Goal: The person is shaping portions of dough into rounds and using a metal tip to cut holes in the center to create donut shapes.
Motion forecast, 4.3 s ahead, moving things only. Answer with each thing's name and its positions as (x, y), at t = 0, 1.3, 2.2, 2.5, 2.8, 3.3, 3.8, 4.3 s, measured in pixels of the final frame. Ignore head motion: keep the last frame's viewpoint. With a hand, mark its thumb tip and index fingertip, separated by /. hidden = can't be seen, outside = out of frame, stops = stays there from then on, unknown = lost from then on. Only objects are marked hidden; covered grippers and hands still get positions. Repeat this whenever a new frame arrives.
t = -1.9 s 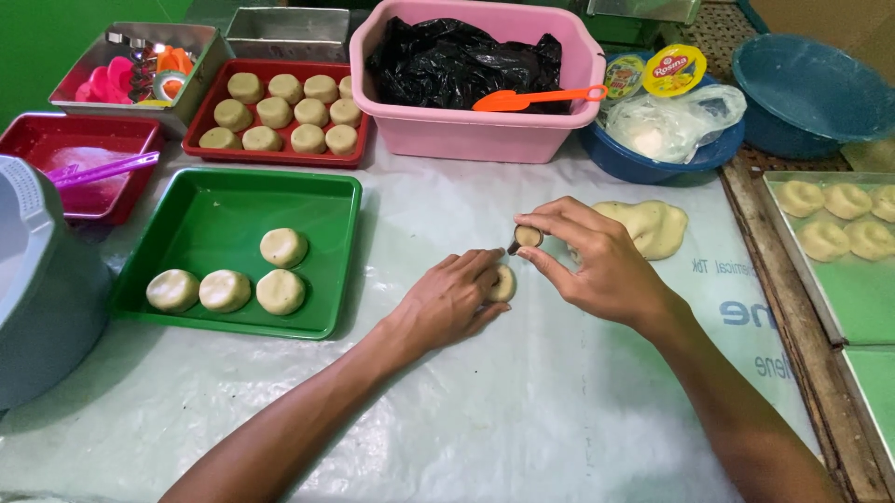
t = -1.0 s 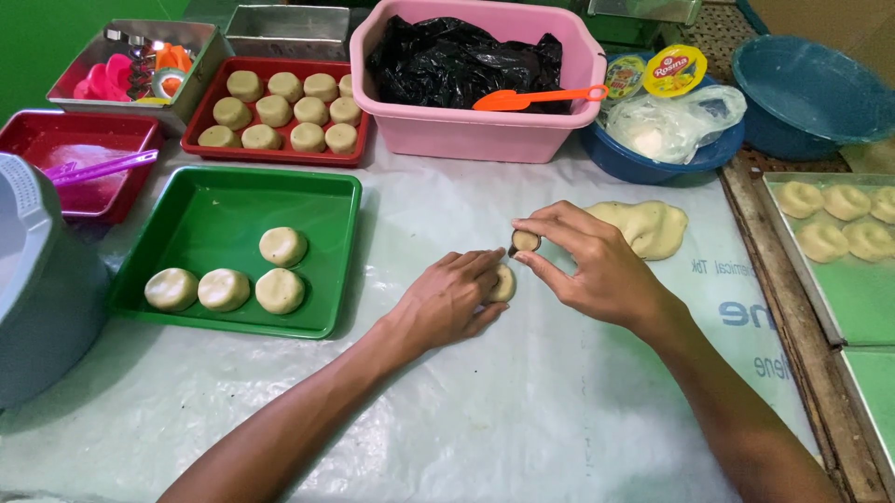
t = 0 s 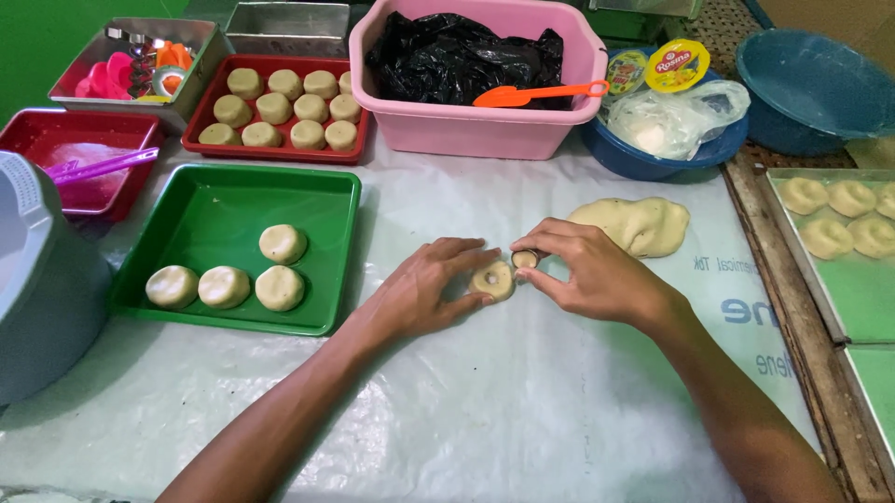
metal cone piping tip: (524, 263) (529, 282) (540, 309) stops
dough ring: (492, 281) (493, 281) (493, 282) (496, 282) (494, 282) (494, 285) (533, 222) (747, 200)
left hand: (489, 299)/(493, 257) (496, 308)/(487, 283) (493, 302)/(487, 283) (489, 289)/(487, 277) (483, 277)/(472, 262) (484, 290)/(483, 261) (523, 249)/(501, 205) (699, 228)/(677, 185)
right hand: (526, 272)/(516, 255) (536, 278)/(545, 275) (535, 293)/(544, 294) (516, 272)/(518, 258) (504, 281)/(500, 263) (499, 285)/(496, 264) (548, 227)/(537, 201) (742, 213)/(723, 192)

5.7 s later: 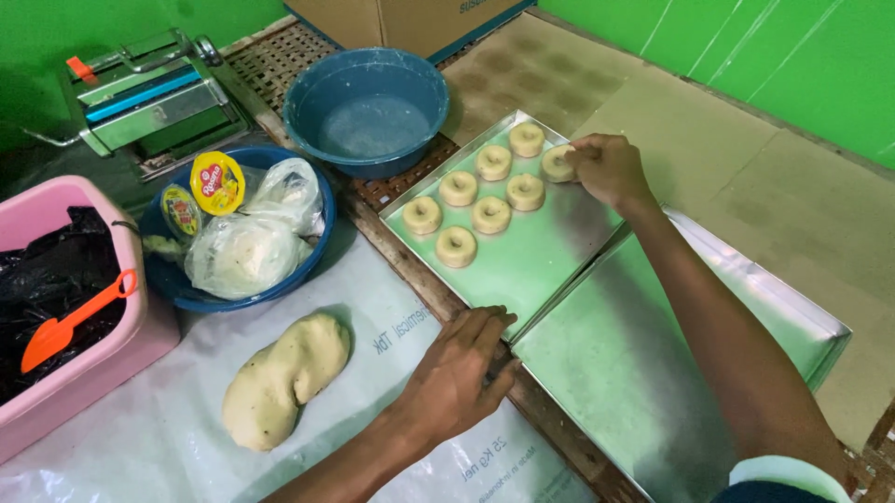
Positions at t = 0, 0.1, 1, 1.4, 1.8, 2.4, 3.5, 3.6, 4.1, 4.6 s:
dough ring: (559, 163) (559, 165) (525, 169) (525, 169) hidden hidden hidden hidden hidden hidden
left hand: (512, 364)/(513, 320) (512, 365)/(513, 321) (483, 409)/(485, 356) outside/(363, 468) outside outside outside outside outside outside
right hand: (573, 159)/(572, 154) (573, 163)/(573, 155) (591, 150)/(593, 146) (492, 145)/(483, 124) (208, 392)/(186, 370) outside outside outside outside outside

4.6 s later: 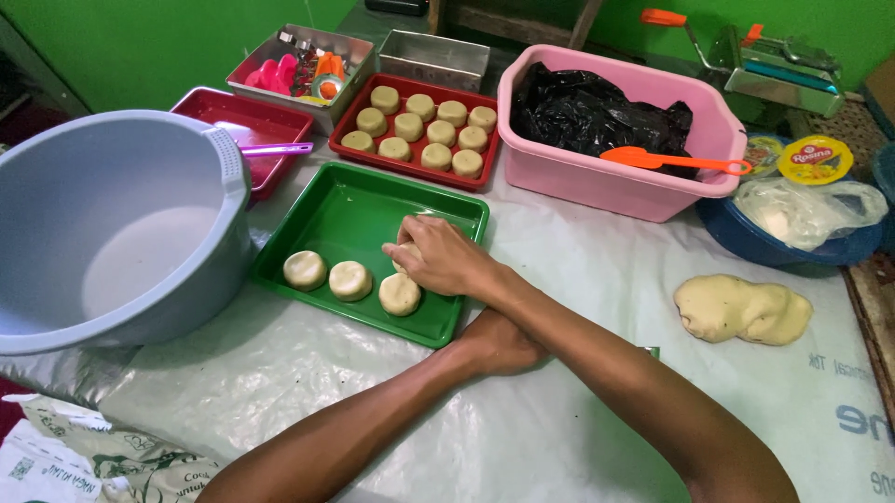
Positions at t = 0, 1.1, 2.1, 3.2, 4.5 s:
metal cone piping tip: (650, 354) (650, 354) (650, 354) (644, 360) (604, 307)
speckled dough round: (406, 260) (594, 281) hidden (590, 333) (583, 324)
left hand: (549, 344)/(541, 333) (554, 334)/(568, 323) (609, 365)/(619, 318) (612, 358)/(629, 307) (598, 346)/(595, 307)
right hand: (391, 253)/(404, 249) (599, 277)/(609, 242) (648, 358)/(645, 343) (665, 369)/(665, 356) (620, 319)/(612, 292)

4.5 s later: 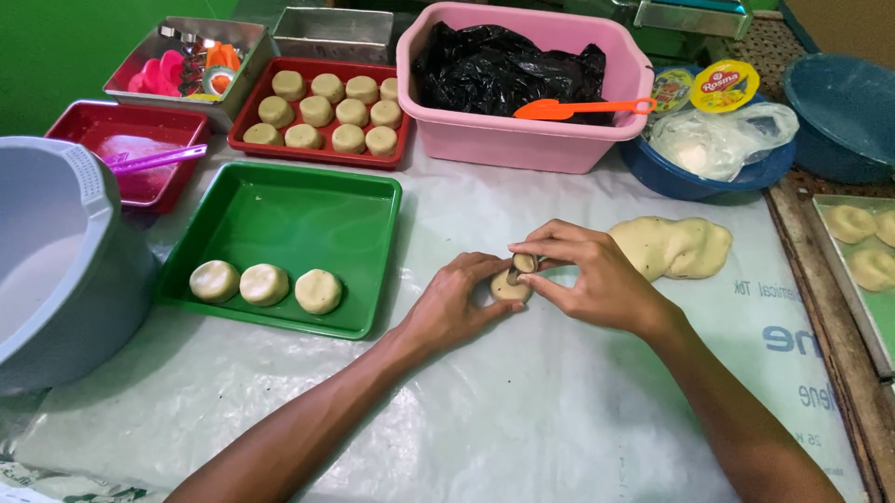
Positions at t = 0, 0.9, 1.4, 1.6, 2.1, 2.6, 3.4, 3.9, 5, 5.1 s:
right hand: (525, 277)/(514, 251) (526, 282)/(536, 271) (526, 293)/(517, 282) (530, 290)/(510, 281) (514, 281)/(517, 262) (530, 288)/(521, 268) (526, 287)/(532, 277) (524, 288)/(528, 281) (521, 288)/(527, 291) (520, 288)/(528, 293)

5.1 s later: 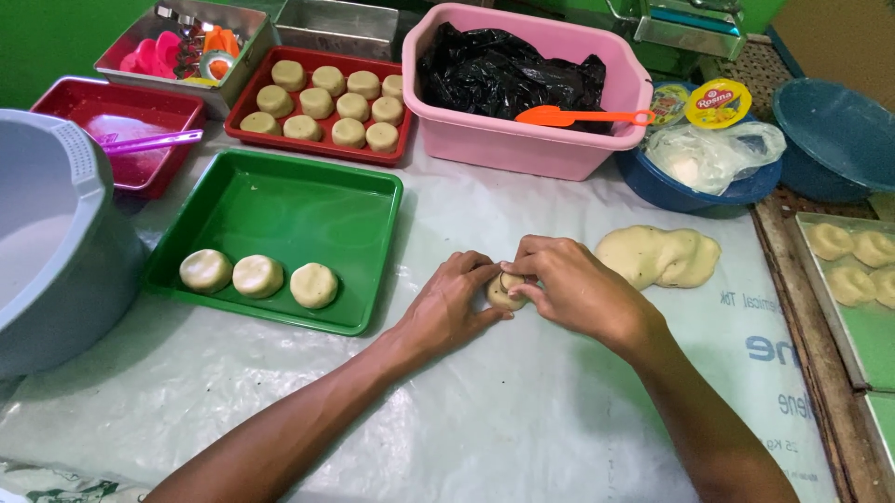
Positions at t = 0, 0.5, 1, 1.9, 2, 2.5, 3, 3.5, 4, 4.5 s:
metal cone piping tip: (512, 282) (512, 282) (514, 282) (517, 279) (520, 271) (549, 256) (556, 259) (566, 311) (566, 319) (567, 320)
left hand: (508, 317)/(500, 273) (508, 318)/(501, 273) (508, 318)/(501, 273) (509, 317)/(501, 275) (507, 317)/(503, 274) (512, 314)/(505, 295) stops
right hand: (521, 290)/(528, 295) (522, 290)/(535, 298) (521, 291)/(535, 297) (516, 289)/(525, 282) (521, 278)/(525, 265) (548, 263)/(552, 247) (554, 267)/(563, 255) (563, 303)/(588, 302) (567, 310)/(580, 311) (552, 283)/(553, 281)

